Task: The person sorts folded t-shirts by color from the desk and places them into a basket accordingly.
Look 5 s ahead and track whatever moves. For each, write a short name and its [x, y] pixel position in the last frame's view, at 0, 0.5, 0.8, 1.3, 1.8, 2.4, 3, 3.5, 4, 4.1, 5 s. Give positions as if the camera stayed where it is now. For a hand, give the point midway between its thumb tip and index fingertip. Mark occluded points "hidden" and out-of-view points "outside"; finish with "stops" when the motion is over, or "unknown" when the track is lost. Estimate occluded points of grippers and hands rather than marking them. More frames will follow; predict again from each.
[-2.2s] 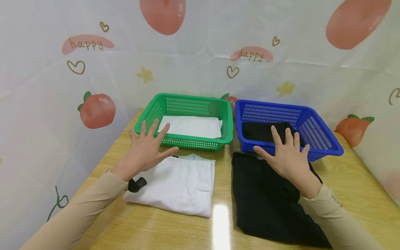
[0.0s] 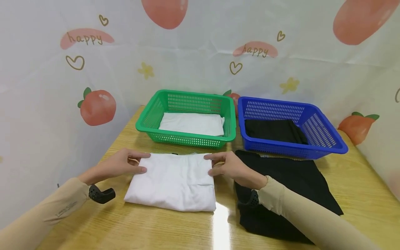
folded white t-shirt: [174, 181] [178, 170] [186, 155] [193, 122] [196, 116] [197, 121] stops
left hand: [145, 165] [143, 152] [151, 137] [165, 101] [171, 97] [191, 102] [225, 156] [237, 172] [242, 174] [244, 174] [249, 177]
right hand: [205, 167] [215, 153] [221, 138] [225, 109] [222, 105] [228, 107] [284, 146] [326, 173] [332, 182] unknown

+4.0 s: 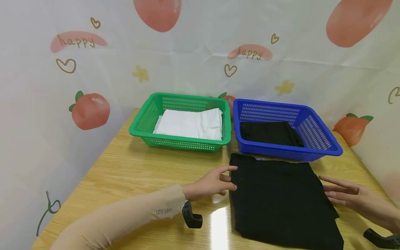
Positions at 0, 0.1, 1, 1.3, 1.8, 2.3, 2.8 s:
folded black t-shirt: [281, 200] [281, 200] [284, 200] [283, 198] [285, 191] [290, 161] [291, 124]
left hand: [237, 178] [239, 177] [244, 181] [244, 180] [241, 172] [243, 137] [249, 105]

